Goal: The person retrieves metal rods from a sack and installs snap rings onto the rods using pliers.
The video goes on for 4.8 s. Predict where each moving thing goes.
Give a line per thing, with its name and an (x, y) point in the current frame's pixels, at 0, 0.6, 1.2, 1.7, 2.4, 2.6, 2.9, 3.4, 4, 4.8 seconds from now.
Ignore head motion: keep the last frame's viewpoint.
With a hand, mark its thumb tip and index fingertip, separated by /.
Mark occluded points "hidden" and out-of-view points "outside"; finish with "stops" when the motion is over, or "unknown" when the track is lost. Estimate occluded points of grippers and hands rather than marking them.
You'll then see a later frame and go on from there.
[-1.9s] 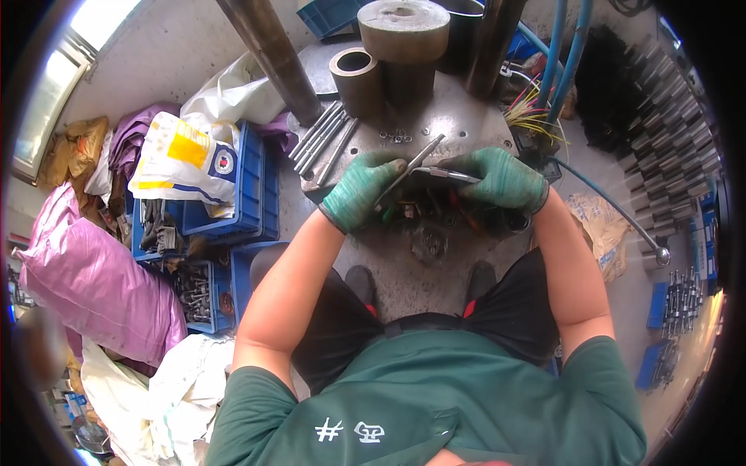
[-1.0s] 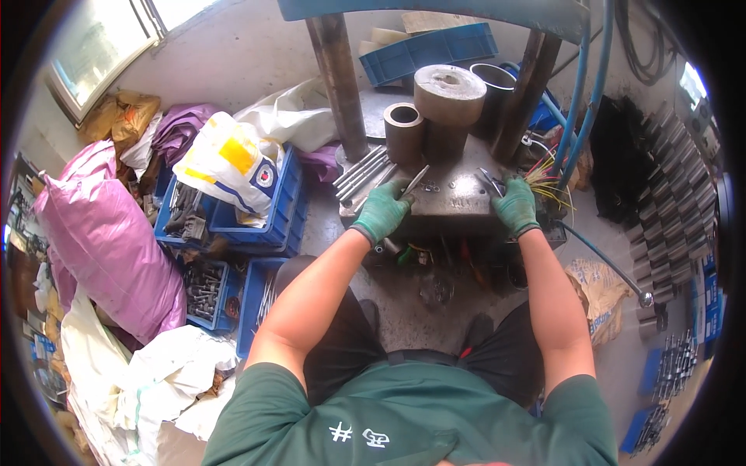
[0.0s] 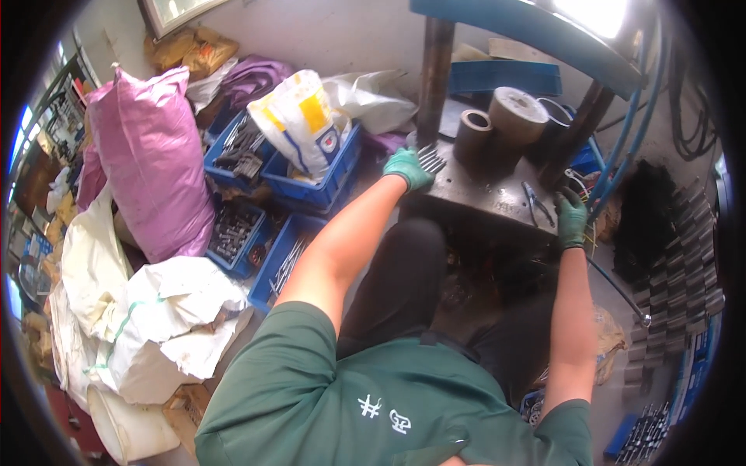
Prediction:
bunch of steel rods: (427, 162) (377, 239) (306, 272) hidden hidden hidden hidden hidden hidden hidden
left hand: (430, 175)/(410, 154) (386, 232)/(389, 232) (312, 282)/(300, 275) (339, 208)/(343, 207) (415, 147)/(412, 143) (418, 150)/(412, 143) (415, 152)/(410, 144) (409, 148)/(403, 143) (415, 154)/(408, 147) (418, 157)/(412, 150)
right hand: (558, 195)/(559, 186) (569, 226)/(567, 219) (554, 238)/(552, 230) (550, 313)/(550, 308) (541, 360)/(549, 364) (541, 360)/(553, 368) (540, 363)/(552, 381) (538, 353)/(548, 378) (533, 357)/(550, 382) (533, 364)/(534, 374)

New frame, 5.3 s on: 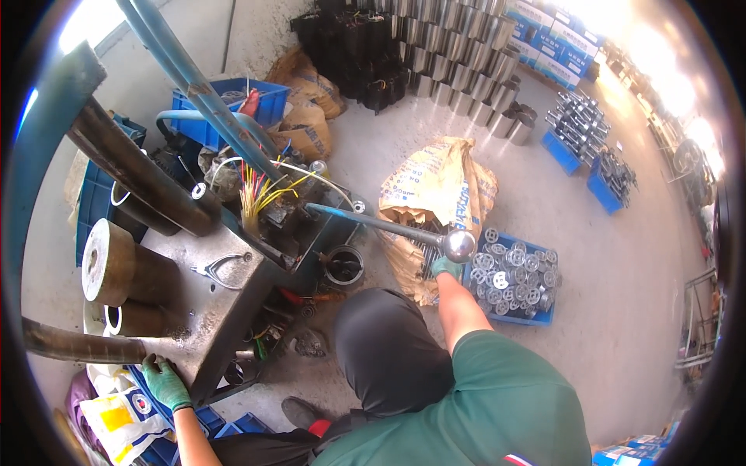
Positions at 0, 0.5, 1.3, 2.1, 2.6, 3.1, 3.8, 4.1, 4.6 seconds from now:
bunch of steel rods: hidden hidden (439, 251) (491, 307) (397, 408) (170, 388) (186, 303) (192, 282) (199, 263)
steel rod: hidden hidden hidden (454, 290) (370, 403) (168, 374) (143, 350) (152, 351) (139, 356)
left hand: (157, 358)/(152, 356) (161, 357)/(157, 355) (161, 355)/(156, 352) (155, 344)/(149, 337) (288, 421)/(305, 376) (165, 378)/(157, 356) (141, 348)/(126, 337) (138, 347)/(131, 331) (128, 343)/(134, 336)
right hand: (436, 260)/(446, 259) (440, 256)/(448, 256) (428, 258)/(439, 249) (485, 295)/(484, 293) (429, 390)/(387, 372) (189, 366)/(190, 364) (194, 288)/(196, 278) (201, 278)/(204, 267) (208, 258)/(203, 234)

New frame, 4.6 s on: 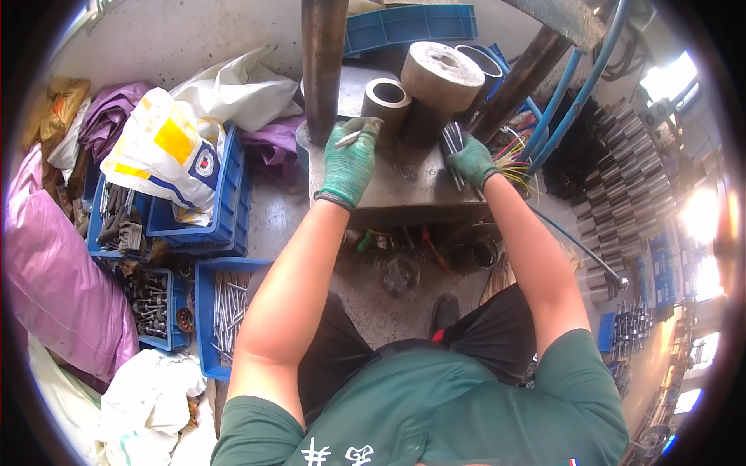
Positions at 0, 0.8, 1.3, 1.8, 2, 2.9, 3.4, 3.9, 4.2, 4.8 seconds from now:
metal snap ring pliers: hidden (471, 167) (486, 167) (477, 171) (450, 185) (440, 195) (451, 192) (464, 196) (455, 201) (441, 211)
steel rod: (354, 136) (397, 194) (397, 193) (380, 189) (381, 189) (389, 190) (409, 186) (427, 184) stops
left hand: (370, 120)/(374, 123) (396, 204)/(391, 189) (400, 203)/(399, 197) (397, 168)/(403, 179) (393, 167)/(400, 179) (408, 172)/(403, 185) (405, 192)/(406, 175) (414, 206)/(427, 178) (408, 196)/(419, 178) (404, 198)/(419, 185)
right hand: (449, 156)/(455, 140) (469, 175)/(476, 160) (488, 159)/(482, 159) (489, 188)/(463, 164) (465, 214)/(456, 172) (464, 206)/(448, 180) (468, 205)/(456, 181) (473, 213)/(456, 188) (470, 217)/(452, 192) (459, 225)/(439, 204)

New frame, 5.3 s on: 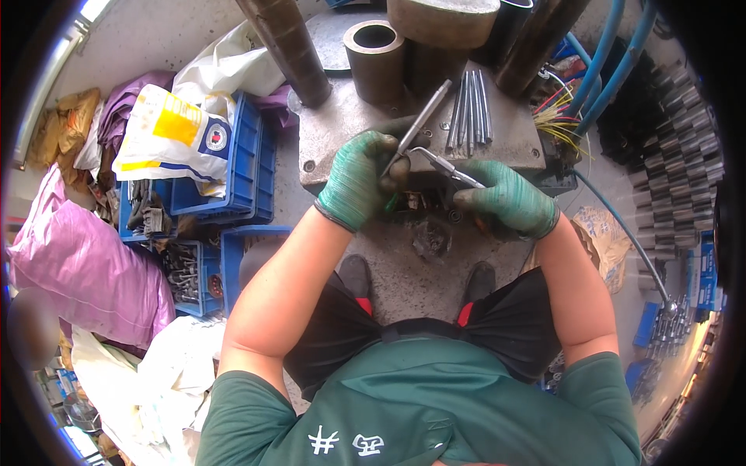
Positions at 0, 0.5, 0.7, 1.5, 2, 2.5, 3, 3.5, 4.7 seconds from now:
metal snap ring pliers: (451, 170) (440, 175) (434, 176) (433, 171) (509, 148) (524, 138) (456, 145) (458, 152) (477, 142)
steel rod: (416, 128) (369, 105) (366, 100) (406, 122) (423, 135) (402, 116) (380, 111) (377, 129) (414, 133)
left hand: (390, 139)/(415, 122) (366, 115)/(378, 94) (366, 117)/(375, 95) (404, 143)/(405, 123) (408, 152)/(409, 135) (398, 135)/(391, 120) (386, 126)/(384, 116) (390, 130)/(394, 130) (396, 142)/(405, 121)
right hand: (464, 207)/(439, 172) (456, 179)/(450, 163) (447, 179)/(444, 163) (442, 173)/(441, 160) (493, 155)/(492, 138) (501, 151)/(491, 141) (448, 146)/(434, 148) (474, 169)/(455, 128) (488, 160)/(476, 126)

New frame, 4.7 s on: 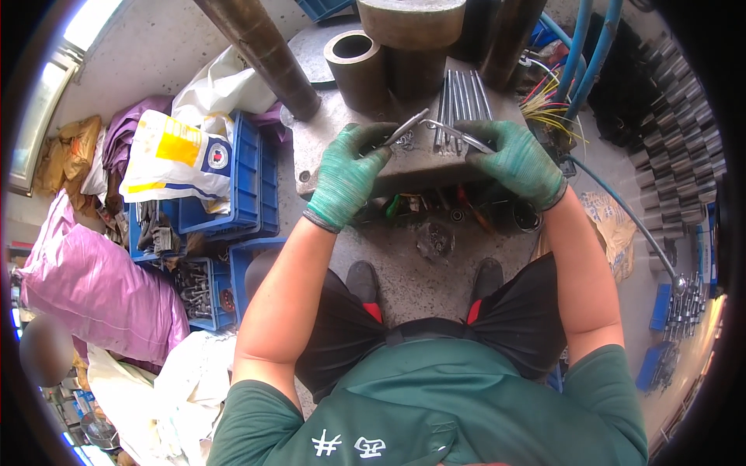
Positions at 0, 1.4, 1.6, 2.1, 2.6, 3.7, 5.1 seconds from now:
metal snap ring pliers: (462, 137) (496, 107) (491, 103) (513, 88) (467, 147) (469, 128) (428, 160)
steel rod: (396, 135) (358, 120) (321, 127) (318, 110) (314, 134) stops
steel rod: hidden hidden hidden (486, 93) (378, 137) (367, 142) (360, 160)
left hand: (382, 146)/(390, 126) (365, 137)/(368, 125) (320, 136)/(322, 114) (335, 126)/(334, 112) (384, 126)/(391, 122) (389, 153)/(385, 146) (376, 141)/(381, 141)
right hand: (474, 154)/(459, 122) (491, 131)/(490, 109) (493, 121)/(498, 101) (499, 108)/(496, 79) (452, 161)/(444, 128) (467, 161)/(462, 120) (454, 178)/(431, 137)

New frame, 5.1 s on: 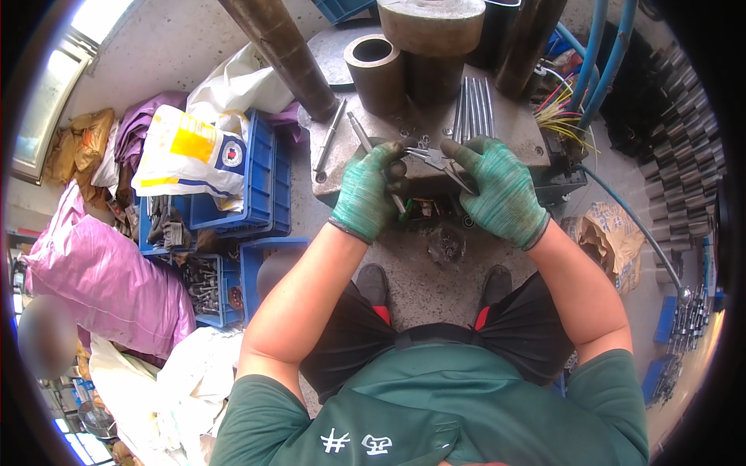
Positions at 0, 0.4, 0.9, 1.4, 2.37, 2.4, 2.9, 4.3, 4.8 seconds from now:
metal snap ring pliers: (444, 165) (444, 164) (462, 151) (476, 157) (476, 174) (475, 175) (461, 182) (430, 186) (484, 145)
steel rod: (377, 163) (376, 163) (388, 135) (410, 152) (438, 155) (439, 155) (438, 151) (369, 122) (386, 121)
left hand: (393, 145)/(398, 145) (395, 146)/(395, 147) (395, 145)/(402, 137) (408, 167)/(406, 141) (410, 155)/(429, 142) (411, 156)/(429, 143) (414, 157)/(431, 140) (364, 137)/(387, 119) (396, 149)/(404, 122)
right hand: (469, 184)/(448, 143) (470, 183)/(447, 144) (481, 171)/(461, 133) (492, 176)/(472, 137) (492, 204)/(463, 167) (492, 205)/(462, 169) (484, 212)/(452, 182) (447, 189)/(446, 173) (458, 164)/(460, 154)

